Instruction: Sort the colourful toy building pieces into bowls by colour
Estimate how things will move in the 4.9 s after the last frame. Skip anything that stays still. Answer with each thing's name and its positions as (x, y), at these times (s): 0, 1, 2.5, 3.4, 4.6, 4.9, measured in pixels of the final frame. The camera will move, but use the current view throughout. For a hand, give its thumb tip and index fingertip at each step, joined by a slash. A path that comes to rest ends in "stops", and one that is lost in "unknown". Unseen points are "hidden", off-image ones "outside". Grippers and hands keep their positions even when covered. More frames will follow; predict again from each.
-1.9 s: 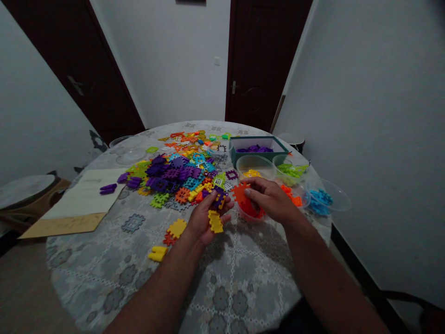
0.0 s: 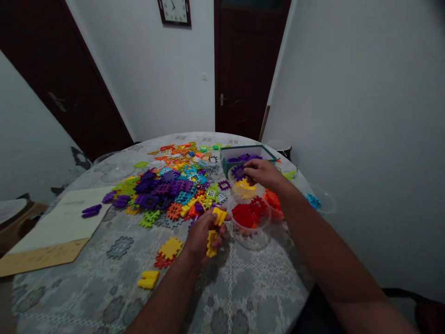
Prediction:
yellow H-shaped connector: (220, 216) (231, 216) (241, 181) stops
yellow H-shaped connector: (147, 279) (147, 279) (147, 279) hidden (177, 232) hidden
left hand: (220, 214)/(224, 210) (223, 209)/(227, 224) (187, 196)/(196, 207) (187, 272)/(166, 241) (175, 236)/(179, 231) (177, 226)/(183, 222)
right hand: (244, 172)/(241, 171) (231, 213)/(224, 206) (255, 188)/(248, 183) (205, 250)/(196, 231) (201, 203)/(208, 199) (193, 209)/(197, 208)

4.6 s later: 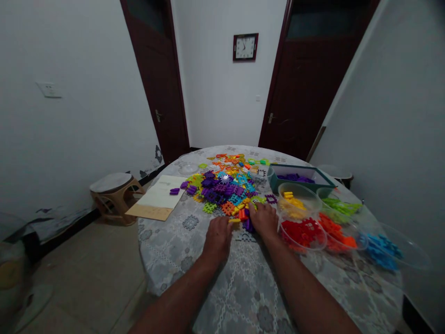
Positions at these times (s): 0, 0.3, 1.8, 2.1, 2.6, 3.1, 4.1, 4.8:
purple H-shaped connector: hidden hidden hidden hidden hidden (257, 206) (253, 210) (277, 202)
left hand: (231, 225)/(233, 222) (233, 217)/(236, 216) (243, 201)/(242, 201) (246, 202)/(245, 201) (245, 202)/(239, 202) (240, 199)/(237, 200) stops
right hand: (251, 205)/(256, 204) (244, 208)/(246, 209) (247, 204)/(240, 203) (249, 203)/(243, 200) (253, 201)/(247, 197) (261, 202)/(258, 196) (255, 208)/(252, 199) (272, 196)/(269, 190)

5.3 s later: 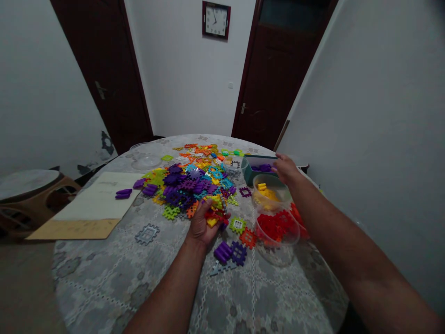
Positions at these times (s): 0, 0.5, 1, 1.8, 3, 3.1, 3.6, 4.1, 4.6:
grey square piece with white centre: hidden (226, 203) (238, 205) (300, 204) hidden hidden hidden hidden hidden
lime green square piece: hidden hidden (220, 202) (220, 204) (223, 206) (224, 207) (224, 204) (282, 182) hidden
left hand: (212, 200)/(209, 201) (215, 201)/(212, 199) (215, 200)/(213, 200) (213, 201)/(215, 199) (219, 201)/(216, 203) (219, 201)/(217, 203) (220, 200)/(218, 200) stops
right hand: (269, 163)/(270, 155) (226, 209)/(223, 202) (245, 203)/(239, 198) (309, 203)/(302, 198) (244, 161)/(243, 160) (239, 168)/(237, 168) (229, 198)/(224, 201) (290, 181)/(285, 180) (308, 184)/(301, 179)

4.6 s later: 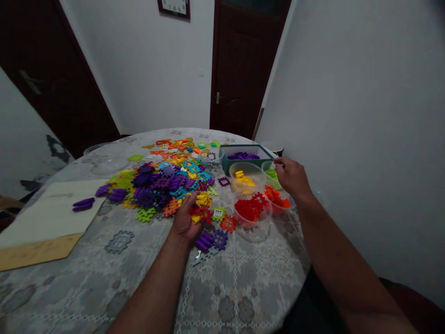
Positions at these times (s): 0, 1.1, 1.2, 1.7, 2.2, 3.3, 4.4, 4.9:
yellow flat piece: (203, 198) (216, 197) (224, 189) hidden hidden hidden hidden hidden
yellow H-shaped connector: hidden (205, 203) (206, 203) (206, 201) (212, 196) hidden hidden hidden
small lime green piece: hidden hidden hidden hidden hidden hidden (210, 200) (236, 179)
right hand: (277, 166)/(271, 162) (224, 191)/(217, 190) (232, 183)/(226, 182) (217, 194)/(212, 189) (218, 195)/(213, 193) (204, 203)/(199, 200) (212, 198)/(210, 199) (241, 175)/(240, 177)

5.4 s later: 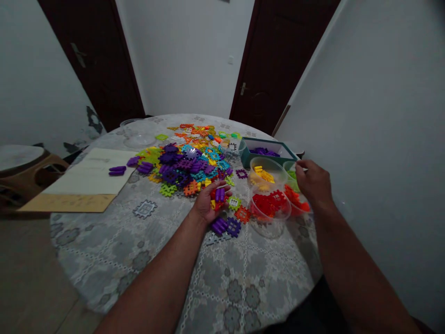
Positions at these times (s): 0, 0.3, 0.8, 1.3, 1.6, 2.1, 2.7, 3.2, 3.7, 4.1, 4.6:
yellow H-shaped connector: (213, 203) (214, 203) (213, 204) (212, 204) (213, 204) (217, 204) (219, 206) (224, 212) (225, 213) (221, 207) (227, 205)
purple H-shaped connector: (220, 194) (221, 195) (232, 190) hidden hidden hidden hidden hidden hidden hidden hidden
orange H-shaped connector: hidden (213, 192) (213, 191) (213, 191) (213, 192) (217, 191) (226, 195) (238, 202) (239, 207) (290, 184) hidden
left hand: (220, 183)/(224, 183) (214, 177)/(224, 183) (215, 177)/(224, 182) (212, 178)/(224, 183) (212, 177)/(224, 183) (217, 180)/(224, 184) (227, 196)/(230, 184) (238, 200)/(238, 190) (238, 200)/(239, 191) (227, 184)/(232, 185) (217, 179)/(233, 183)
right hand: (296, 168)/(294, 164) (230, 198)/(227, 190) (231, 198)/(228, 186) (270, 145)/(270, 136) (232, 197)/(226, 192) (225, 200)/(222, 198) (285, 186)/(278, 180) (248, 208)/(243, 193) (239, 216)/(237, 199) (289, 188)/(290, 176) (247, 209)/(240, 198)

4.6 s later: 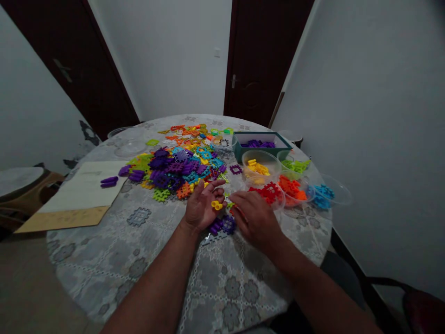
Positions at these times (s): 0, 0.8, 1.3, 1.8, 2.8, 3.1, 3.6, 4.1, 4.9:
purple ridged connector: (216, 226) (216, 226) (213, 225) (205, 204) hidden hidden hidden hidden hidden
handful of mixed building pieces: hidden hidden hidden hidden (193, 191) (191, 190) (192, 194) (201, 196) (206, 194)
left hand: (204, 179)/(222, 182) (197, 180)/(209, 182) (189, 178)/(199, 181) (173, 176)/(187, 181) (171, 204)/(150, 196) (179, 193)/(158, 185) (180, 186)/(163, 180) (198, 183)/(190, 181) (207, 187)/(198, 182)
right hand: (236, 207)/(228, 197) (261, 159)/(260, 149) (215, 242)/(216, 216) (214, 205)/(208, 189) (209, 202)/(217, 186) (206, 184)/(213, 175) (203, 186)/(205, 179) (208, 183)/(204, 181) (216, 179)/(212, 180)

